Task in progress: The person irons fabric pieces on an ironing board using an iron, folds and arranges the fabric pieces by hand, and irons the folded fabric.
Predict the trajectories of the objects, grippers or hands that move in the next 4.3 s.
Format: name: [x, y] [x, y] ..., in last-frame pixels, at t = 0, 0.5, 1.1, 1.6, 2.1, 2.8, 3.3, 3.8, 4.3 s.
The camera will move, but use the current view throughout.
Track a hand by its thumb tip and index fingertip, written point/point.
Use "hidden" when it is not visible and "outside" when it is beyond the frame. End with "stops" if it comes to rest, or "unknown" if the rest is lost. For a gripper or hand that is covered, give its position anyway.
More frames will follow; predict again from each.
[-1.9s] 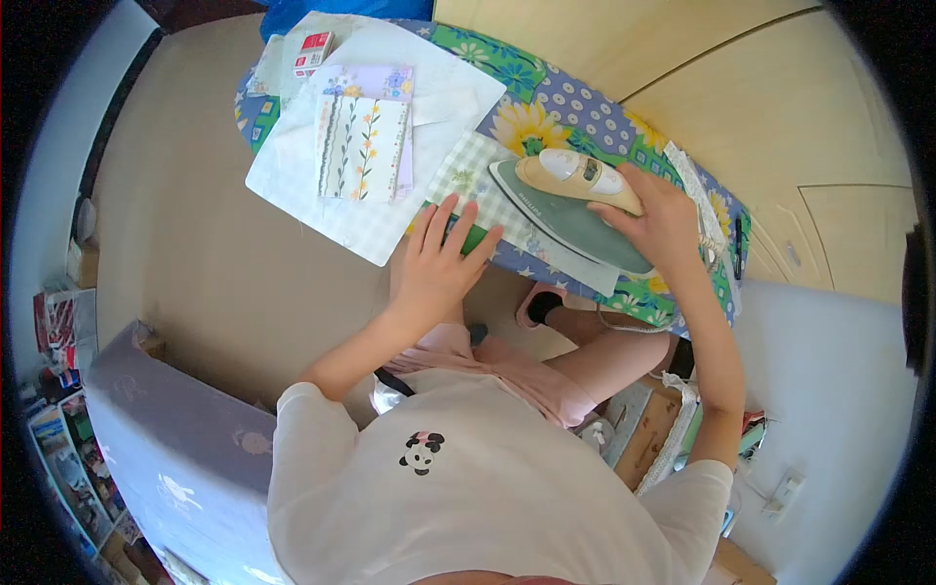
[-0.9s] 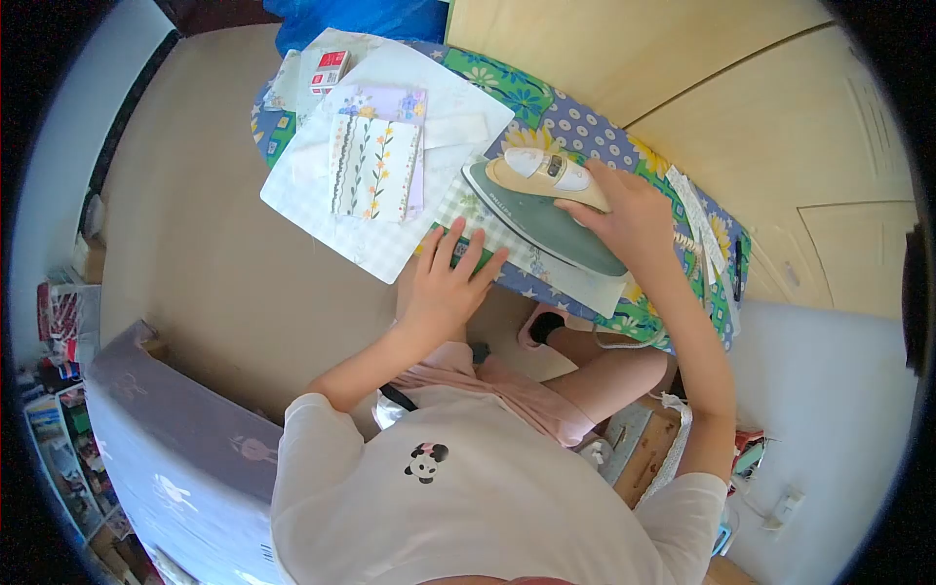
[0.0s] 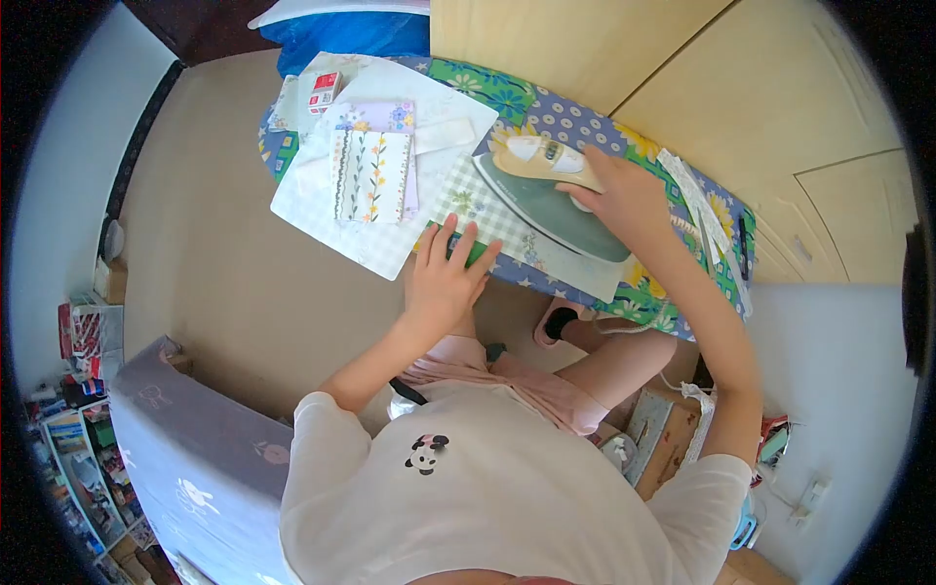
green and cream iron: [553, 196] [636, 221] [666, 195] [707, 221] stops
rabbit print gingham fabric: [519, 238] [519, 238] [572, 250] [562, 219] [529, 273] [529, 228] [558, 254] [578, 268] [544, 253]
left hand: [479, 280]/[499, 245] [482, 279]/[500, 245] [516, 289]/[540, 233] [492, 220]/[488, 224] [424, 233]/[476, 202] [463, 270]/[465, 217] [560, 385]/[610, 345] [496, 260]/[493, 223] [492, 249]/[489, 220]
right hand: [563, 192]/[584, 153] [647, 208]/[674, 183] [670, 172]/[689, 164] [693, 281]/[684, 273] [603, 299]/[622, 248] [602, 280]/[635, 240] [630, 296]/[608, 267] [635, 287]/[607, 259] [619, 282]/[614, 246]

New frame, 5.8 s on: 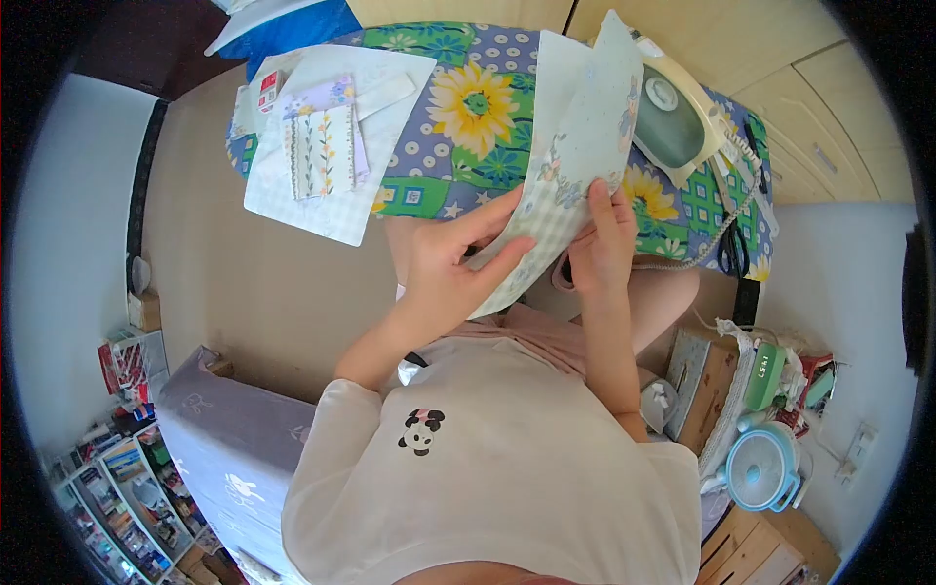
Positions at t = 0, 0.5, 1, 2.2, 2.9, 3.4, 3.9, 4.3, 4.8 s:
green and cream iron: [670, 111] [670, 111] [670, 111] [585, 131] [570, 149] [558, 95] [574, 135] [544, 87] [591, 176]
rabbit print gingham fabric: [567, 175] [608, 170] [517, 160] [492, 112] [491, 114] [491, 114] [504, 146] stops
left hand: [527, 244]/[523, 186] [500, 255]/[500, 208] [461, 241]/[453, 194] [486, 162]/[478, 150] [485, 182]/[478, 108] [483, 187]/[478, 108] [500, 204]/[484, 124] [498, 190]/[468, 98] [496, 189]/[467, 96]
right hand: [595, 183]/[588, 160] [640, 195]/[653, 174] [559, 98]/[554, 85] [565, 78]/[584, 47] [553, 98]/[583, 82] [532, 48]/[565, 40] [556, 93]/[584, 69] [520, 47]/[549, 35] [580, 138]/[609, 123]

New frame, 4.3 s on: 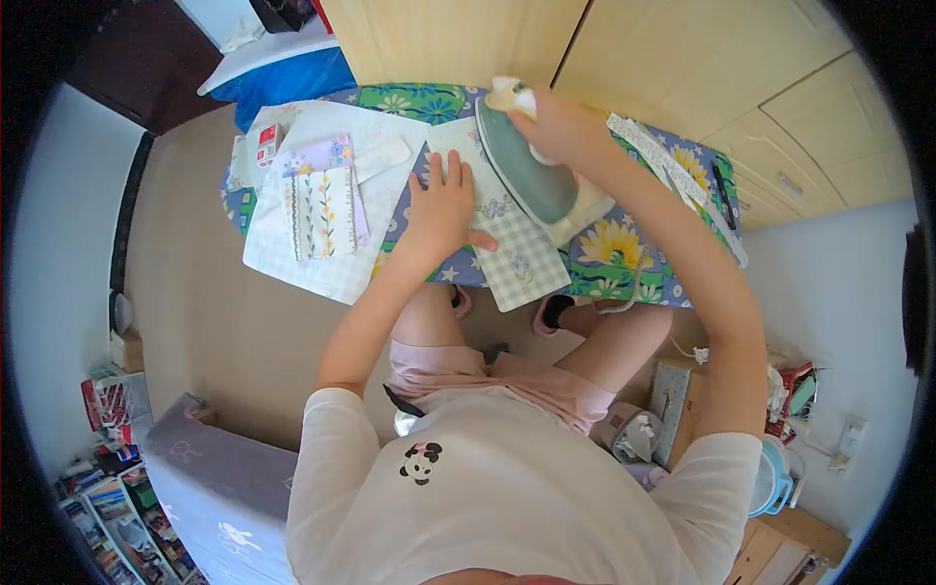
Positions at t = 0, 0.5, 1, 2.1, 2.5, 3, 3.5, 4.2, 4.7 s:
green and cream iron: [537, 161] [579, 243] [568, 193] [552, 153] [606, 193] [562, 178] [598, 247] [666, 245] [590, 234]
rabbit print gingham fabric: [500, 215] [500, 215] [500, 215] [500, 215] [500, 215] [508, 204] [507, 197] [554, 223] [509, 217]
left hand: [489, 251]/[461, 164] [488, 251]/[460, 161] [487, 248]/[458, 161] [485, 246]/[464, 155] [490, 246]/[466, 154] [487, 202]/[462, 137] [473, 195]/[461, 132] [525, 220]/[521, 176] [478, 196]/[471, 165]
right hand: [513, 117]/[537, 103] [567, 206]/[592, 188] [549, 143]/[574, 126] [523, 104]/[543, 92] [591, 139]/[614, 133] [539, 126]/[562, 121] [587, 208]/[612, 192] [665, 193]/[685, 185] [561, 183]/[588, 169]

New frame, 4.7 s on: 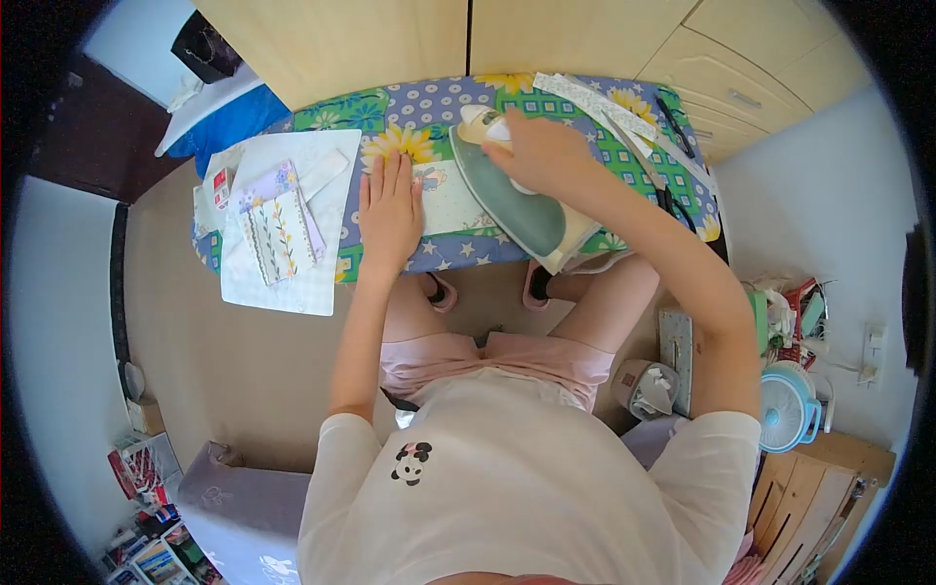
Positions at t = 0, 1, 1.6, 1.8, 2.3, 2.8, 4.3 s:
green and cream iron: [521, 190] [635, 189] [523, 191] [475, 170] [459, 206] [477, 264] [515, 116]
rabbit print gingham fabric: [450, 197] [485, 198] [422, 160] stops
left hand: [416, 185]/[403, 158] [423, 194]/[402, 173] [398, 235]/[382, 215] [374, 268]/[372, 253] [327, 160]/[342, 143] [339, 244]/[345, 234] [424, 263]/[418, 240]
right hand: [485, 150]/[513, 130] [626, 144]/[652, 133] [496, 157]/[514, 126] [450, 151]/[458, 116] [446, 193]/[439, 156] [496, 272]/[469, 235] [498, 85]/[522, 76]

